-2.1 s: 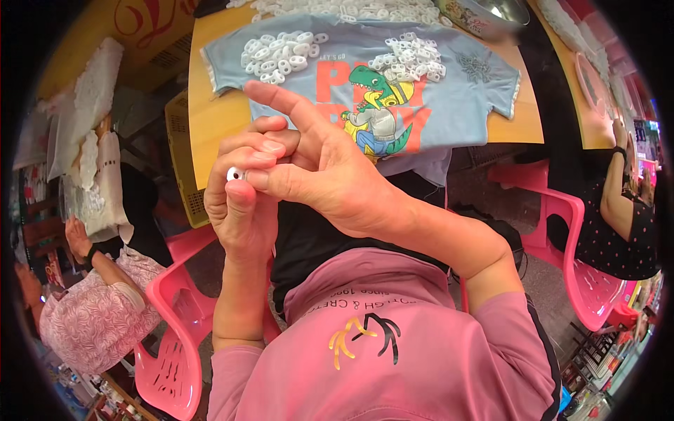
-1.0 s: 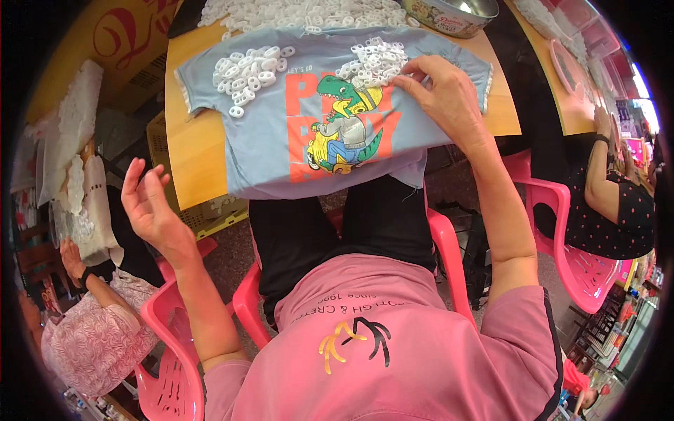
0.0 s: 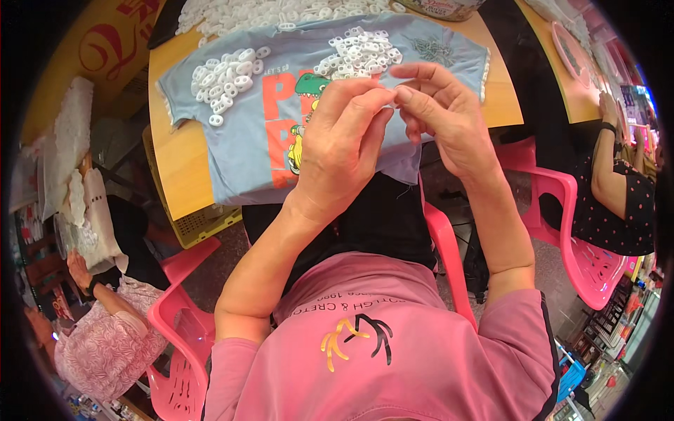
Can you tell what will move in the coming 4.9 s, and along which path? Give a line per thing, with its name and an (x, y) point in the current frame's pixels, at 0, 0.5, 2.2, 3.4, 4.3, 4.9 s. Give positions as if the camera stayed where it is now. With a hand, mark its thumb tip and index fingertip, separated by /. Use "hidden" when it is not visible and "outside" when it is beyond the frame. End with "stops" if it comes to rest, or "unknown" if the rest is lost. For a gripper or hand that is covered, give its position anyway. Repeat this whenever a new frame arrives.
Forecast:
small white plastic insert: (394, 103) (384, 125) (360, 107) (347, 103) (347, 104) (352, 103)
left hand: (380, 107)/(388, 92) (378, 130)/(378, 126) (355, 110)/(356, 108) (340, 106)/(342, 104) (339, 108)/(343, 105) (346, 107)/(347, 102)
right hand: (406, 89)/(392, 72) (396, 130)/(392, 116) (401, 75)/(404, 67) (394, 75)/(391, 67) (418, 73)/(419, 69) (376, 88)/(369, 90)

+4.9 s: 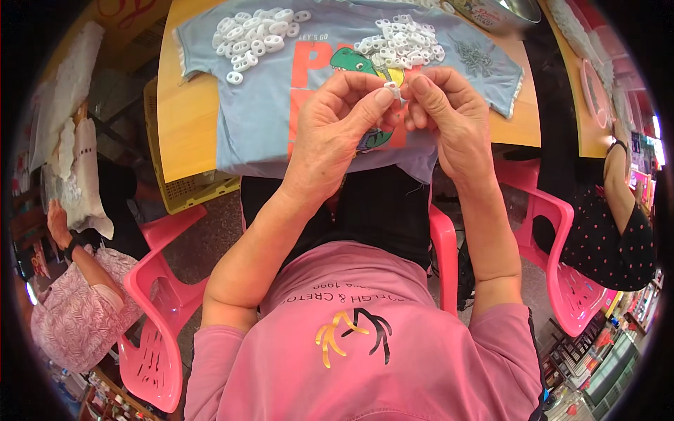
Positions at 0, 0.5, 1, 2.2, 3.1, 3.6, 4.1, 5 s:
small white plastic insert: (392, 89) (388, 87) (378, 84) (380, 84) (374, 80) (372, 80) (369, 87) (370, 99)
tiny metal spring: (403, 87) (395, 84) (384, 80) (387, 79) (381, 78) (379, 75) (382, 83) (377, 101)
left hand: (386, 91)/(386, 87) (382, 92)/(385, 87) (378, 87)/(378, 89) (374, 86)/(377, 86) (372, 83)/(373, 85) (368, 83)/(368, 84) (367, 92)/(366, 91) (367, 105)/(366, 103)
right hand: (420, 80)/(410, 80) (403, 81)/(399, 80) (392, 75)/(387, 76) (398, 75)/(389, 78) (390, 77)/(385, 78) (393, 76)/(386, 75) (399, 85)/(397, 71) (391, 104)/(395, 100)

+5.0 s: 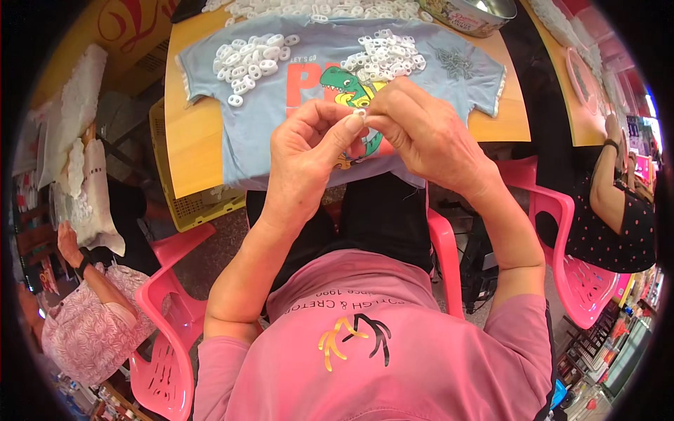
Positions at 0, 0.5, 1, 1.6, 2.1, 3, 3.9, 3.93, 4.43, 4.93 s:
small white plastic insert: (359, 114) (351, 118) (348, 123) (247, 135) (220, 142) (262, 117) (293, 109) stops
white oval plastic shell: (235, 100) (235, 100) (235, 100) (235, 100) (259, 91) (306, 79) (317, 94) (318, 94) (318, 88) (316, 96)
left hand: (357, 119)/(356, 117) (349, 123)/(347, 122) (340, 125)/(342, 126) (248, 143)/(252, 140) (214, 149)/(221, 144) (259, 123)/(266, 118) (290, 114)/(294, 113) (290, 114)/(294, 113) (291, 111)/(294, 112) (292, 109)/(298, 109)
right hand: (379, 116)/(382, 112) (363, 121)/(370, 121) (363, 119)/(369, 116) (272, 119)/(273, 115) (247, 101)/(244, 92) (322, 91)/(317, 79) (328, 98)/(318, 82) (328, 97)/(318, 81) (329, 95)/(320, 74) (328, 102)/(318, 81)

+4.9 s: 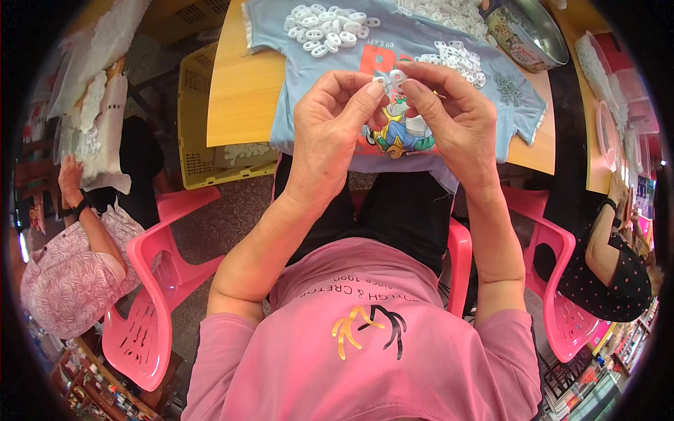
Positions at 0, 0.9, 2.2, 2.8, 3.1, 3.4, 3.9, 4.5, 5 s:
small white plastic insert: (379, 82) (389, 97) hidden hidden hidden hidden hidden hidden hidden
small white plastic insert: hidden hidden hidden hidden hidden (483, 81) (493, 98) (447, 108) (449, 109)
left hand: (377, 84)/(378, 86) (376, 95)/(390, 89) (175, 109)/(168, 101) (195, 98)/(178, 78) (328, 91)/(325, 56) (423, 106)/(434, 85) (476, 115)/(478, 100) (446, 114)/(444, 107) (447, 114)/(446, 108)
right hand: (409, 89)/(403, 68) (414, 92)/(404, 59) (487, 93)/(489, 85) (485, 85)/(489, 79) (484, 84)/(490, 76) (487, 85)/(492, 77) (505, 102)/(493, 91) (488, 100)/(491, 94) (480, 89)/(485, 88)

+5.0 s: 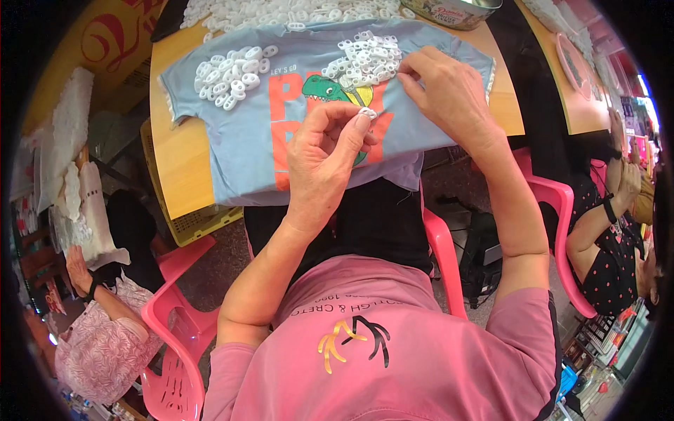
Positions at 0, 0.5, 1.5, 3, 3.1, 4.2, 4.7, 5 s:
small white plastic insert: (366, 114) (362, 109) (367, 111) (357, 108) (357, 108) (356, 107) (271, 122) (251, 123)
tiny metal spring: hidden (409, 67) (374, 104) (363, 103) (364, 103) (360, 106) hidden hidden
left hand: (365, 120)/(365, 113) (362, 113)/(361, 110) (364, 115)/(362, 112) (359, 110)/(357, 111) (359, 110)/(357, 111) (352, 107)/(353, 111) (266, 125)/(273, 124) (247, 127)/(255, 125)
right hand: (407, 73)/(413, 69) (414, 70)/(413, 66) (381, 98)/(374, 99) (371, 106)/(368, 103) (372, 106)/(368, 102) (366, 100)/(370, 100) (260, 60)/(258, 51) (267, 69)/(271, 58)

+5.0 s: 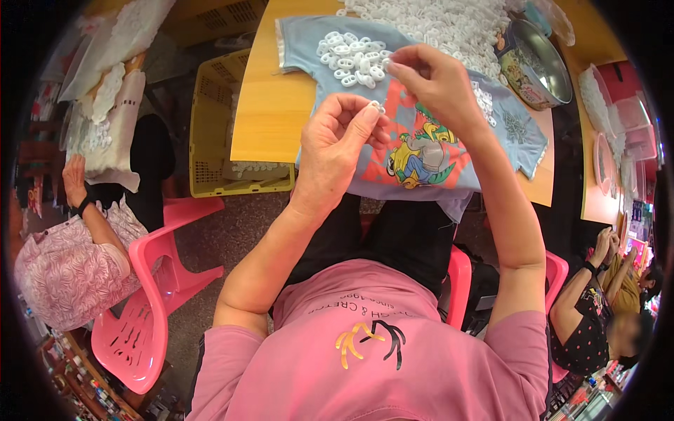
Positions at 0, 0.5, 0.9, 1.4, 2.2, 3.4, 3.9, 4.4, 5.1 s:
small white plastic insert: (376, 107) (416, 110) (431, 126) (432, 131) (436, 131) (433, 142) (425, 136) hidden hidden
white oval plastic shell: (388, 63) (433, 107) (437, 115) (451, 120) (452, 121) (434, 126) (431, 129) (397, 138) hidden
left hand: (375, 109)/(376, 110) (415, 112)/(413, 109) (430, 132)/(429, 125) (430, 133)/(430, 126) (435, 134)/(433, 131) (431, 131)/(428, 132) (422, 136)/(428, 118) (397, 154)/(427, 136) (197, 85)/(203, 63)
right hand: (392, 69)/(394, 61) (448, 109)/(431, 94) (442, 126)/(437, 104) (464, 118)/(452, 100) (466, 125)/(456, 112) (443, 136)/(439, 119) (448, 132)/(439, 98) (415, 146)/(430, 82) (488, 130)/(487, 120)

